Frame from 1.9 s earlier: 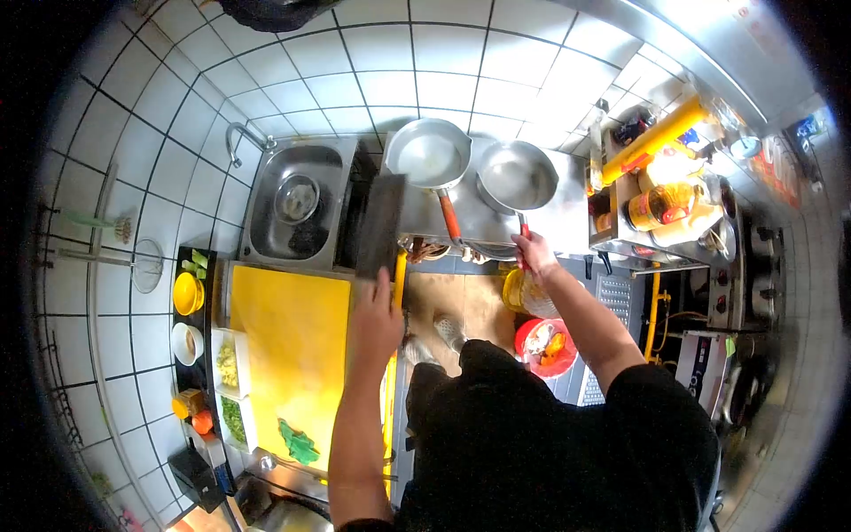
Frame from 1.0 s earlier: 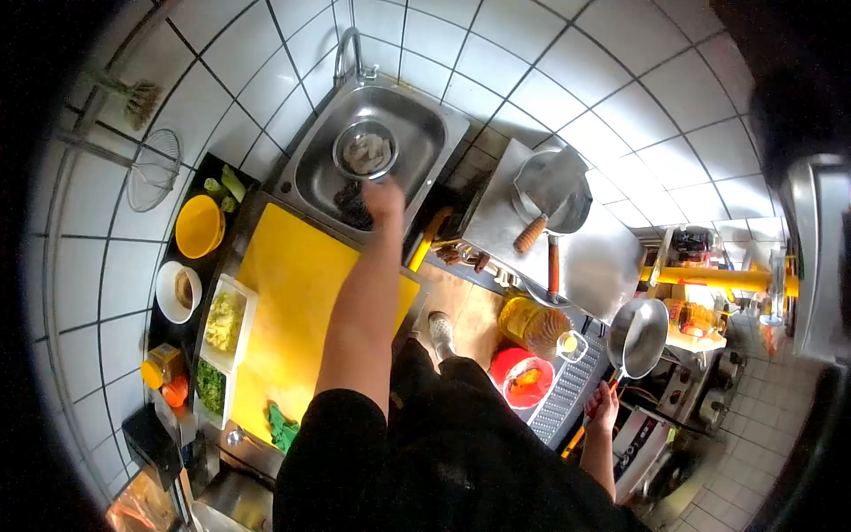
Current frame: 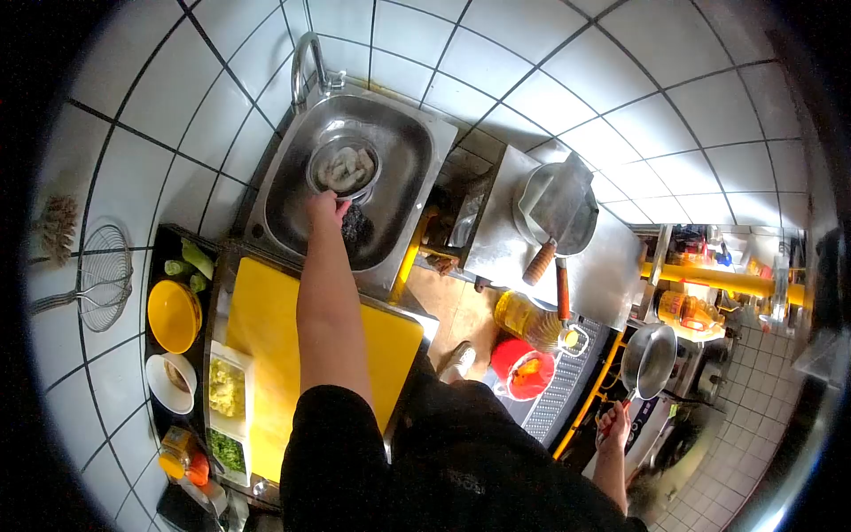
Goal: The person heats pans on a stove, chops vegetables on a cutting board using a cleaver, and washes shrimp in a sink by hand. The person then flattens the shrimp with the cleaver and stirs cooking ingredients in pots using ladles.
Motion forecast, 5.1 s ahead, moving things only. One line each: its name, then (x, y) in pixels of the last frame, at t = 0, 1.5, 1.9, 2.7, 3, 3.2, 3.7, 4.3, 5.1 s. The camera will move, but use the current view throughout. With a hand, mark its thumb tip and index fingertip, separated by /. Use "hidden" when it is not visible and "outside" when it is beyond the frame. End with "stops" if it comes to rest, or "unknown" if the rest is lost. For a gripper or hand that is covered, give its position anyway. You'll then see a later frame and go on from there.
steel saucepan with red handle: (649, 360) (660, 382) (656, 394) (663, 381) (658, 353) (652, 345) (531, 431) (456, 513) outside
steel bowl of shrimp: (344, 168) (573, 223) (641, 257) (625, 251) stops
ladle with yellow handle: (289, 490) (289, 490) (289, 490) (289, 490) (289, 490) (289, 490) (289, 490) (299, 506) outside
left hand: (333, 192)/(333, 190) (535, 252)/(529, 242) (623, 277)/(620, 265) (620, 264)/(604, 260) (591, 346)/(581, 344) (489, 412)/(476, 405) (376, 510)/(363, 512) (343, 521)/(340, 518) outside
right hand: (620, 403)/(620, 408) (629, 421)/(625, 429) (628, 431)/(625, 437) (642, 430)/(637, 433) (644, 411)/(642, 413) (639, 404)/(641, 406) (565, 462)/(572, 461) (495, 529)/(500, 529) outside

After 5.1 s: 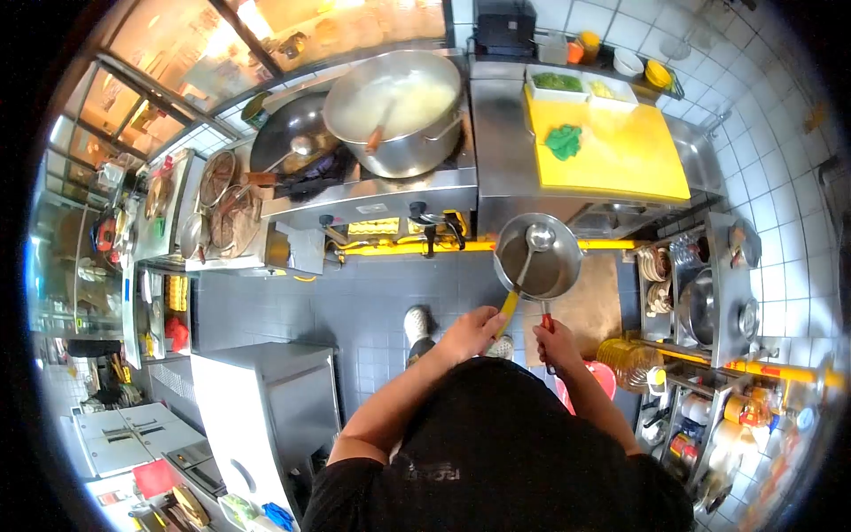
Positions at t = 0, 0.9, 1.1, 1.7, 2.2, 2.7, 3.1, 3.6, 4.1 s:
steel saucepan with red handle: (537, 258) (452, 288) (451, 290) (441, 304) (448, 305) (442, 301) (435, 296) (453, 298) (485, 349)
ladle with yellow handle: (521, 277) (439, 300) (437, 303) (427, 315) (433, 315) (425, 313) (419, 308) (431, 313) (449, 355)
long steel wok ladle: (279, 161) (266, 170) (230, 169) (257, 158) (260, 163) (270, 151) (269, 172) stops
left hand: (500, 317)/(495, 313) (236, 202)/(239, 187) (199, 200)/(203, 185) (226, 185)/(231, 175) (228, 188)/(232, 177) (241, 188)/(243, 176) (236, 206)/(239, 192) (248, 225)/(243, 212) (318, 230)/(327, 235)
right hand: (537, 327)/(540, 335) (418, 352)/(419, 359) (414, 352)/(415, 360) (400, 364)/(402, 369) (404, 364)/(407, 369) (400, 364)/(401, 370) (396, 359)/(397, 365) (407, 361)/(408, 366) (431, 393)/(432, 396)

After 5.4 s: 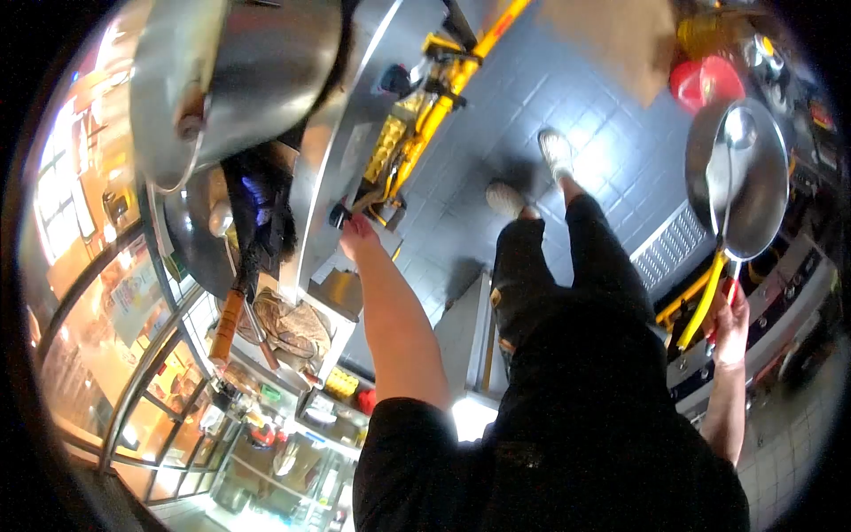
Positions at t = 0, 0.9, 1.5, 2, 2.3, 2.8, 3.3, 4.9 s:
steel saucepan with red handle: (737, 180) (751, 21) hidden hidden hidden hidden hidden hidden
ladle with yellow handle: (725, 233) (733, 66) hidden hidden hidden hidden hidden hidden
stirring ladle with orange wooden handle: (199, 86) (147, 105) (107, 205) (95, 135) (121, 62) (94, 195) (123, 65) hidden
left hand: (342, 220)/(348, 215) (133, 157)/(135, 155) (66, 297)/(71, 273) unknown
right hand: (723, 297)/(716, 290) (762, 196)/(763, 200) (765, 36)/(773, 48) unknown

